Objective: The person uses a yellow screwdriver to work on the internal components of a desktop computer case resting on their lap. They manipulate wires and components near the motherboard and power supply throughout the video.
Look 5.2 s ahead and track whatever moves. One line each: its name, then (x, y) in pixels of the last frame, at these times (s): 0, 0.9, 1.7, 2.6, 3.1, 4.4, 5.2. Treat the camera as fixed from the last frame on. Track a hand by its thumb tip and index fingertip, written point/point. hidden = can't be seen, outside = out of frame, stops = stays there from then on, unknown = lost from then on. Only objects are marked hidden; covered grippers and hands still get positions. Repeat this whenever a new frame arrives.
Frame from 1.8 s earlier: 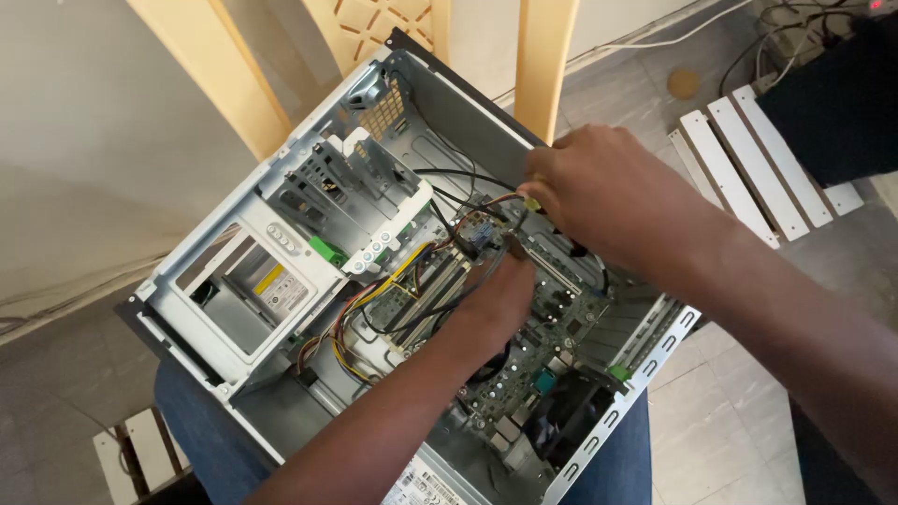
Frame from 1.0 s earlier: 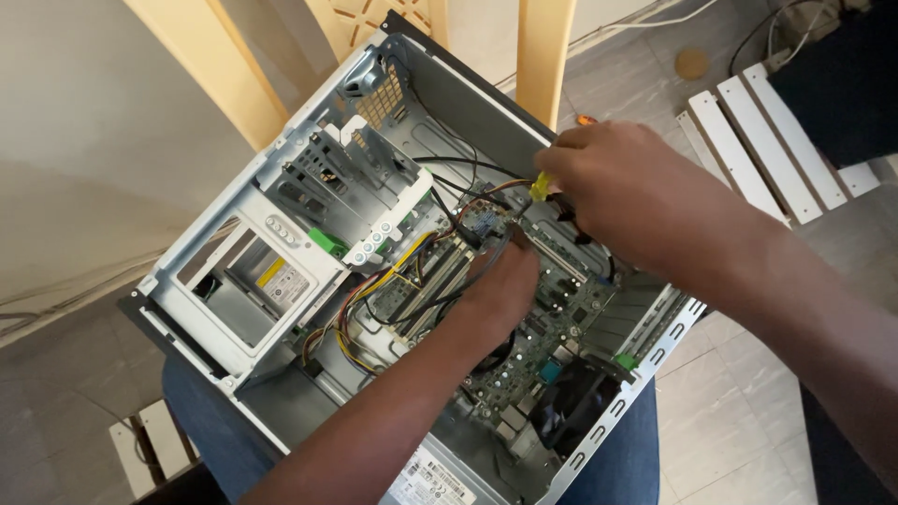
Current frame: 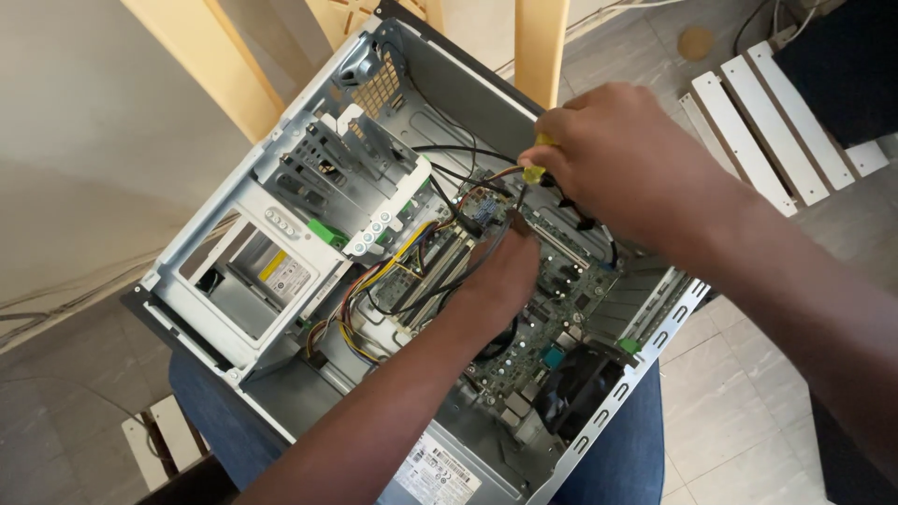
left hand: (515, 273)/(520, 288) (524, 268)/(526, 278) (527, 267)/(526, 277) (531, 260)/(528, 271) (533, 237)/(520, 258) (546, 204)/(544, 171) (562, 190)/(530, 193)
right hand: (525, 153)/(558, 162) (548, 177)/(530, 159) (575, 176)/(522, 145) (593, 181)/(530, 143) (587, 183)/(551, 178) (550, 169)/(584, 177) (559, 184)/(566, 178)

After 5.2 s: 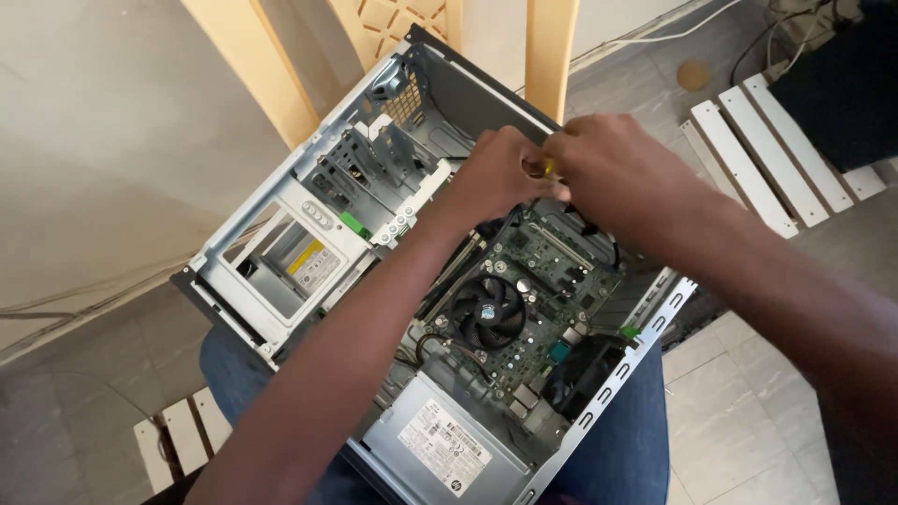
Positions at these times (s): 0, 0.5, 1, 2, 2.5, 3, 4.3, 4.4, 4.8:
yellow screwdriver: (549, 168) (542, 182) (542, 196) (539, 231) (519, 234) (512, 232) (512, 213) (517, 217) (518, 230)
left hand: (566, 189)/(538, 192) (551, 193)/(550, 176) (516, 262)/(514, 274) (496, 281)/(490, 286) (488, 282)/(477, 304) (486, 287)/(475, 306) (493, 267)/(498, 265) (493, 259)/(492, 274) (495, 251)/(498, 249)
right hand: (564, 183)/(570, 178) (559, 190)/(564, 189) (539, 195)/(551, 198) (557, 239)/(530, 229) (553, 237)/(511, 231) (534, 235)/(504, 231) (501, 238)/(505, 211) (509, 240)/(506, 213) (535, 236)/(511, 226)

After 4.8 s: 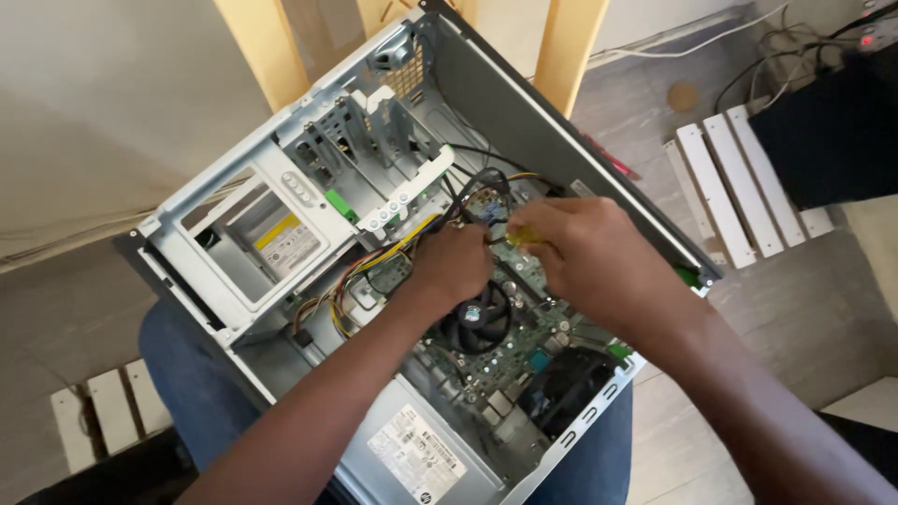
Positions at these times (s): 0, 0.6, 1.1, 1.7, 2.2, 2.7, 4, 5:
yellow screwdriver: (522, 236) (528, 227) (513, 232) (510, 227) (503, 237) (509, 235) (507, 247) (520, 250)
left hand: (484, 250)/(486, 248) (488, 242)/(485, 251) (479, 272)/(488, 253) (481, 246)/(480, 264) (472, 247)/(488, 243) (463, 257)/(485, 240) (464, 263)/(484, 244) (460, 265)/(483, 244)
right hand: (539, 244)/(515, 231) (504, 231)/(531, 227) (500, 231)/(511, 229) (508, 210)/(512, 208) (552, 244)/(512, 237) (541, 230)/(507, 222) (538, 258)/(515, 252) (550, 264)/(533, 258)

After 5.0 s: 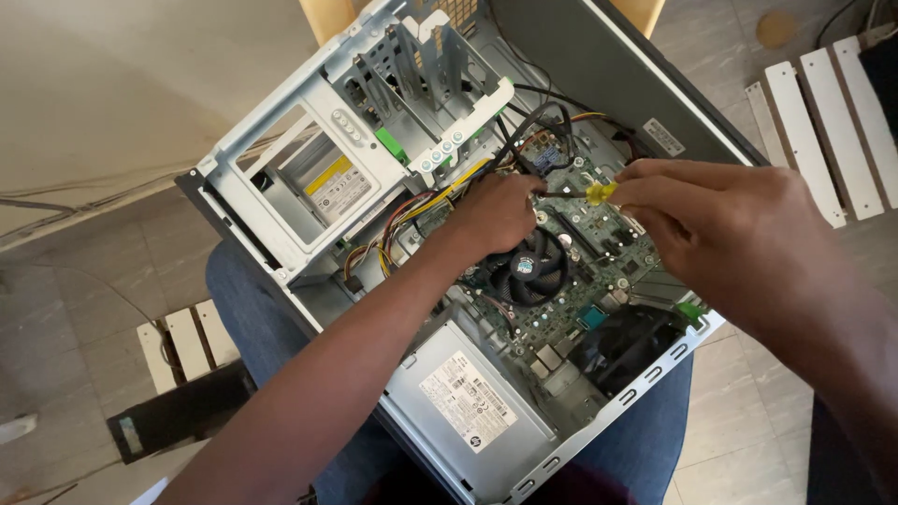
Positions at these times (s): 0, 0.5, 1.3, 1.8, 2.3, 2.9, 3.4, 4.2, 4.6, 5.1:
yellow screwdriver: (599, 194) (590, 180) (576, 175) (578, 175) (581, 168) (574, 186) (590, 156) (591, 169) (587, 183) (591, 167)
left hand: (520, 215)/(544, 194) (521, 212)/(538, 189) (523, 209)/(539, 195) (526, 206)/(541, 187) (530, 205)/(544, 190) (539, 206)/(557, 187) (582, 187)/(538, 201) (582, 189)/(586, 171) (595, 200)/(608, 173) (612, 198)/(592, 166)
right hand: (634, 210)/(616, 202) (610, 185)/(596, 169) (592, 173)/(576, 160) (594, 171)/(577, 159) (565, 180)/(612, 180) (619, 184)/(614, 207) (560, 176)/(581, 126) (616, 176)/(611, 156) (563, 168)/(595, 143) (645, 166)/(612, 173)

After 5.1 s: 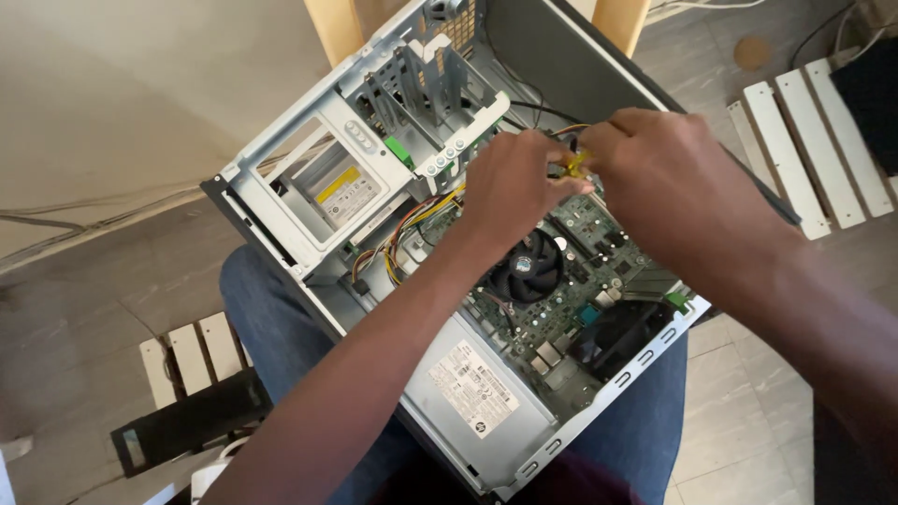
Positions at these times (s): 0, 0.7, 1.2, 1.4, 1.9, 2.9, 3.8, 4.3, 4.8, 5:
yellow screwdriver: (575, 163) (590, 184) (572, 178) (568, 177) (571, 180) (569, 178) (677, 222) (650, 133) (539, 79) (531, 82)
left hand: (596, 191)/(577, 164) (496, 258)/(480, 246) (447, 294)/(440, 288) (449, 291)/(441, 290) (449, 286)/(443, 289) (448, 281)/(443, 284) (411, 244)/(458, 265) (432, 203)/(475, 243) (510, 196)/(506, 179) (507, 192)/(516, 172)
right hand: (622, 158)/(594, 166) (595, 185)/(606, 200) (574, 179)/(590, 196) (568, 177)/(589, 195) (573, 175)/(589, 192) (573, 178)/(589, 179) (661, 224)/(663, 214) (650, 145)/(646, 115) (522, 90)/(524, 96) (514, 93)/(517, 95)

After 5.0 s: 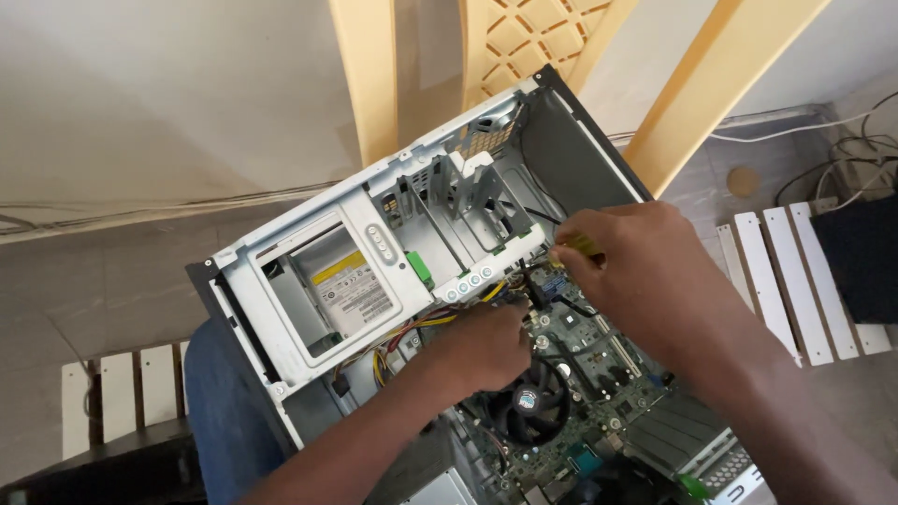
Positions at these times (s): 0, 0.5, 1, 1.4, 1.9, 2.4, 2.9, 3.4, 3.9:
yellow screwdriver: (575, 244) (562, 241) (561, 243) (560, 244) (543, 251) (538, 259) (529, 258) stops
left hand: (523, 332)/(531, 301) (508, 359)/(507, 371) (514, 354)/(502, 369) (516, 354)/(505, 367) (515, 358)/(504, 370) (518, 371)/(501, 386) (514, 369)/(499, 385) (519, 373)/(500, 386) (513, 368)/(502, 376)
right hand: (556, 252)/(557, 250) (547, 253)/(549, 249) (545, 252)/(546, 248) (543, 254)/(544, 251) (524, 250)/(547, 254) (592, 261)/(532, 260) (529, 275)/(553, 273) (530, 255)/(519, 234) (545, 269)/(538, 244)

